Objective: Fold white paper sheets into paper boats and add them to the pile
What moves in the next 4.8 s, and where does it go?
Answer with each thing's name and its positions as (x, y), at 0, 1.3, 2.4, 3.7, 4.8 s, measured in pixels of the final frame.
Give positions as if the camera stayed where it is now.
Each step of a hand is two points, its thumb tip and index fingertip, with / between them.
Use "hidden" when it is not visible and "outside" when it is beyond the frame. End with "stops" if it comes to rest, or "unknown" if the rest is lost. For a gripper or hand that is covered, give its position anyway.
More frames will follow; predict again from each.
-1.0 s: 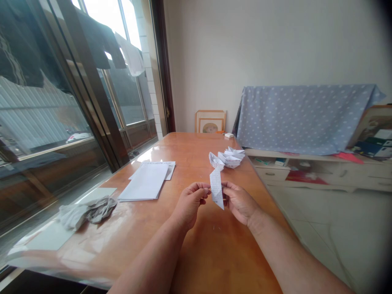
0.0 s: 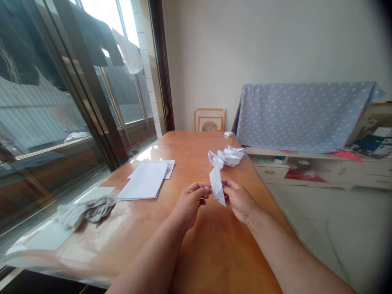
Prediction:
white paper boat: (217, 186) (218, 189) (214, 188) (208, 179) (211, 182)
right hand: (218, 186)/(214, 184) (217, 192)/(214, 190) (216, 186)/(217, 189) (214, 192)/(213, 193) (210, 196)/(214, 198)

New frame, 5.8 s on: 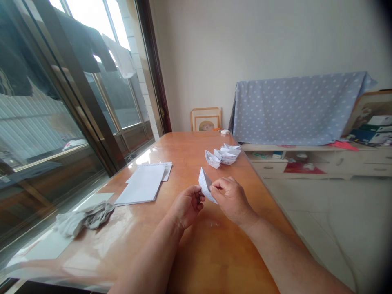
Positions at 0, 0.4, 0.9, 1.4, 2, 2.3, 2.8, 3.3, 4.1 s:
white paper boat: (206, 185) (205, 186) (198, 183) (197, 179) (200, 179) (207, 175) (217, 158) (227, 144) (212, 152)
left hand: (201, 189)/(202, 189) (200, 189)/(201, 188) (193, 186)/(195, 186) (192, 182)/(194, 183) (190, 178)/(197, 185) (188, 178)/(193, 185) (190, 181)/(194, 185) (192, 181)/(196, 185) (196, 181)/(197, 186)
right hand: (215, 188)/(214, 194) (213, 188)/(213, 192) (206, 198)/(206, 190) (209, 195)/(206, 195) (210, 189)/(212, 191) (217, 182)/(220, 183) (225, 165)/(228, 167) (235, 149)/(236, 149) (221, 155)/(219, 154)

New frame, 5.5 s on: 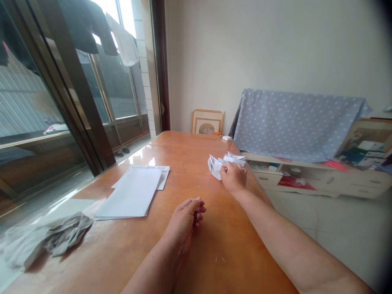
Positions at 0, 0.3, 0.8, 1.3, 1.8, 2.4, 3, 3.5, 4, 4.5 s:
white paper boat: (217, 165) (216, 165) (218, 165) (217, 164) (215, 166) (211, 173) (212, 170) (210, 188) (217, 191) (213, 191)
stack of nested paper boats: (215, 171) (215, 171) (215, 171) (215, 170) (213, 170) (210, 177) (211, 175) (209, 195) (216, 199) (213, 200)
left hand: (202, 199)/(202, 206) (202, 198)/(203, 206) (203, 199)/(202, 206) (202, 198)/(203, 206) (203, 199)/(203, 206) (201, 198)/(198, 204) (201, 198)/(197, 204) (192, 189)/(199, 190) (216, 206)/(218, 197) (216, 212)/(215, 196)
right hand: (225, 169)/(224, 171) (224, 168)/(223, 168) (225, 170)/(223, 171) (224, 171)/(223, 171) (222, 172)/(222, 168) (222, 178)/(221, 180) (220, 180)/(221, 180) (220, 187)/(212, 184) unknown

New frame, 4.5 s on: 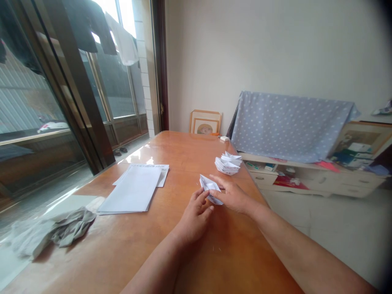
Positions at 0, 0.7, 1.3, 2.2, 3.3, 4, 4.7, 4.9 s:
white paper boat: (211, 187) (214, 184) (221, 168) stops
stack of nested paper boats: (211, 194) (213, 191) (220, 173) stops
left hand: (214, 206)/(213, 192) (209, 200)/(205, 195) (207, 199)/(204, 196) (207, 199)/(204, 197) (205, 199)/(204, 203) (182, 190)/(179, 189) (150, 203)/(144, 199) (149, 202)/(144, 204)
right hand: (213, 192)/(208, 175) (225, 197)/(218, 189) (231, 176)/(226, 170) (236, 175)/(235, 167) (216, 212)/(211, 208) (216, 214)/(215, 215) (215, 215)/(215, 218) (215, 215)/(214, 218)

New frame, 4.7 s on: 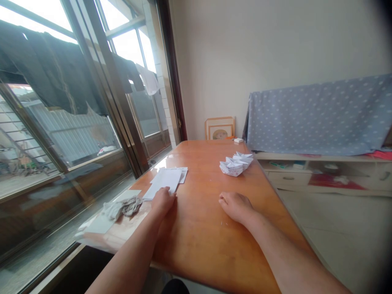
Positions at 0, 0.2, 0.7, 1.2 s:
left hand: (175, 193)/(171, 191) (174, 192)/(171, 194) (168, 189)/(169, 195) (156, 183)/(155, 185)

